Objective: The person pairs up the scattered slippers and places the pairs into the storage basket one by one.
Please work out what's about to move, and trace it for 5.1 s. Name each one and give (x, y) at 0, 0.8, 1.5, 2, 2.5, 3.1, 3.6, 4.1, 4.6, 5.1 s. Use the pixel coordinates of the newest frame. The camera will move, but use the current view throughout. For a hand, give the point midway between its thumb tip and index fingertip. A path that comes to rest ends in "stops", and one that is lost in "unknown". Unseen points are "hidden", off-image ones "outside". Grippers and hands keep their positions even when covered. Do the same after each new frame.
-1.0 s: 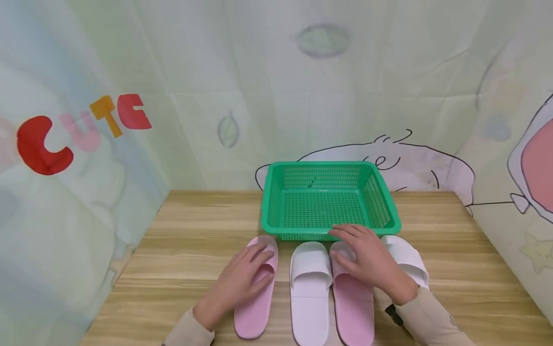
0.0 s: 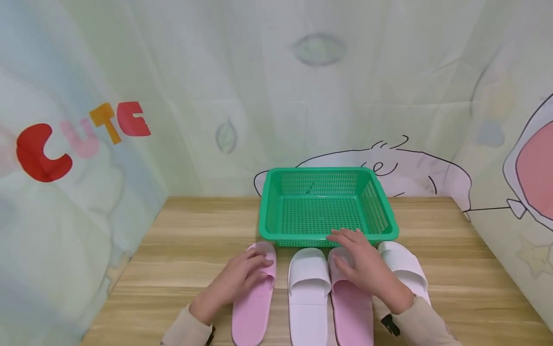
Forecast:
pink slipper: (255, 293) (257, 295) (263, 295) (263, 296) (263, 296) (261, 296) (261, 298) (269, 308) (281, 316) (282, 316)
left hand: (259, 266) (259, 266) (260, 264) (250, 268) (246, 273) (245, 271) (244, 273) (247, 291) (260, 305) (261, 309)

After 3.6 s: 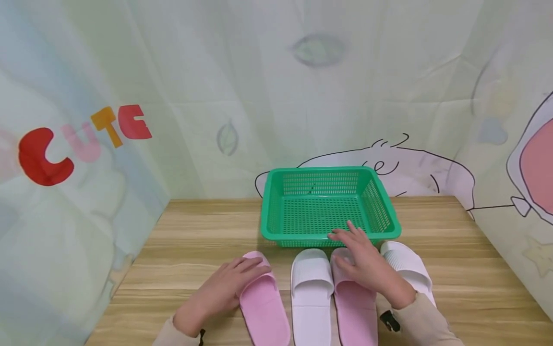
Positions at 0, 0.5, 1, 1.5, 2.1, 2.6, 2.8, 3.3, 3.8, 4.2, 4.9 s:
pink slipper: (263, 300) (271, 309) (283, 318) stops
left hand: (245, 275) (248, 292) (262, 307) (262, 311) (261, 310) (262, 312) stops
right hand: (321, 246) (321, 246) (320, 245) (321, 246) (321, 246) (324, 262) (328, 269) (336, 274) (342, 281) (354, 283) (351, 282)

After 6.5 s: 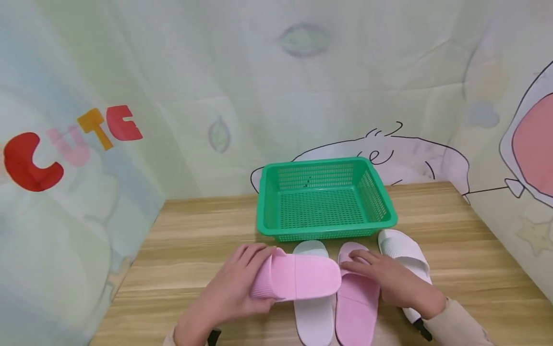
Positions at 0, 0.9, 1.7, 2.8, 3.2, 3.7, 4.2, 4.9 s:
pink slipper: (288, 276) (279, 246) (280, 244) (286, 257) (285, 258) (288, 263) (291, 264) (301, 266)
pink slipper: (358, 293) (357, 293) (357, 291) (349, 252) (343, 254) (339, 256) (334, 257) (333, 260)
left hand: (266, 273) (259, 244) (259, 242) (276, 254) (282, 256) (288, 259) (290, 261) (297, 266)
right hand: (352, 272) (352, 271) (357, 267) (354, 248) (348, 249) (343, 251) (335, 252) (326, 259)

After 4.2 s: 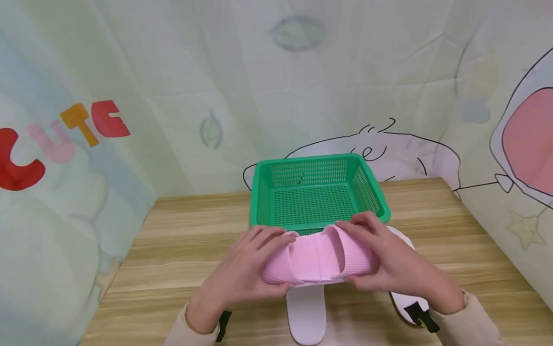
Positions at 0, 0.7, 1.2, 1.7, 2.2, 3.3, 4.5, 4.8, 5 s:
pink slipper: (285, 262) (295, 264) (298, 267) (302, 270) (306, 274) (318, 254) (320, 212) (315, 204) (312, 198)
pink slipper: (328, 255) (327, 258) (328, 259) (331, 264) (331, 268) (344, 252) (345, 211) (338, 203) (334, 197)
left hand: (284, 260) (291, 265) (295, 268) (297, 275) (302, 278) (279, 253) (264, 253) stops
right hand: (329, 250) (320, 256) (318, 261) (317, 266) (314, 269) (336, 253) (338, 215) (331, 206) (328, 199)

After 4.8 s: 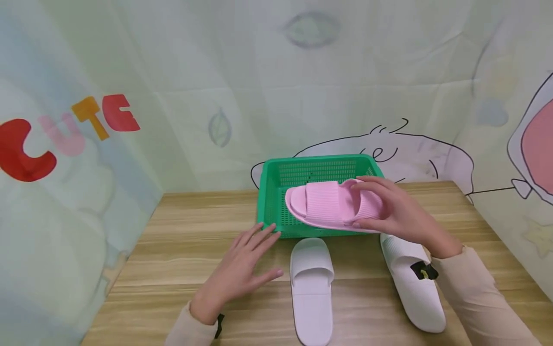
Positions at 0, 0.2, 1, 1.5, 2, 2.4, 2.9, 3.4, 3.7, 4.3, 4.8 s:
pink slipper: (325, 205) (322, 198) (313, 176) (308, 172) (307, 173) (308, 179) (312, 185) (313, 191) stops
pink slipper: (348, 204) (345, 198) (335, 176) (326, 171) (325, 172) (325, 177) (327, 184) (328, 189) stops
right hand: (342, 206) (339, 199) (325, 176) (316, 172) (313, 174) (313, 178) (316, 186) (318, 192) stops

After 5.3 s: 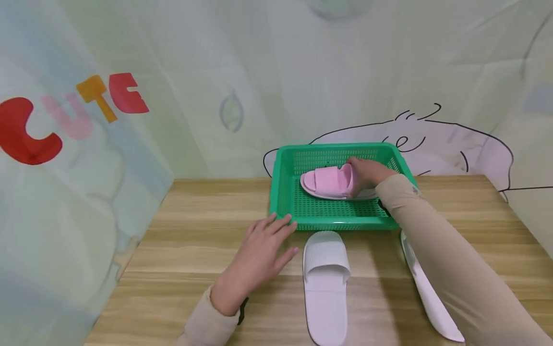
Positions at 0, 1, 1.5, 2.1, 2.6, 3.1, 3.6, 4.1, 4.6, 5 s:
left hand: (285, 235) (287, 236) (288, 235) (287, 236) (288, 235) (287, 237) (286, 236) (296, 248) (315, 265) (319, 262)
right hand: (334, 181) (331, 156) (352, 172) (361, 203) (363, 230) (354, 238) (354, 235) stops

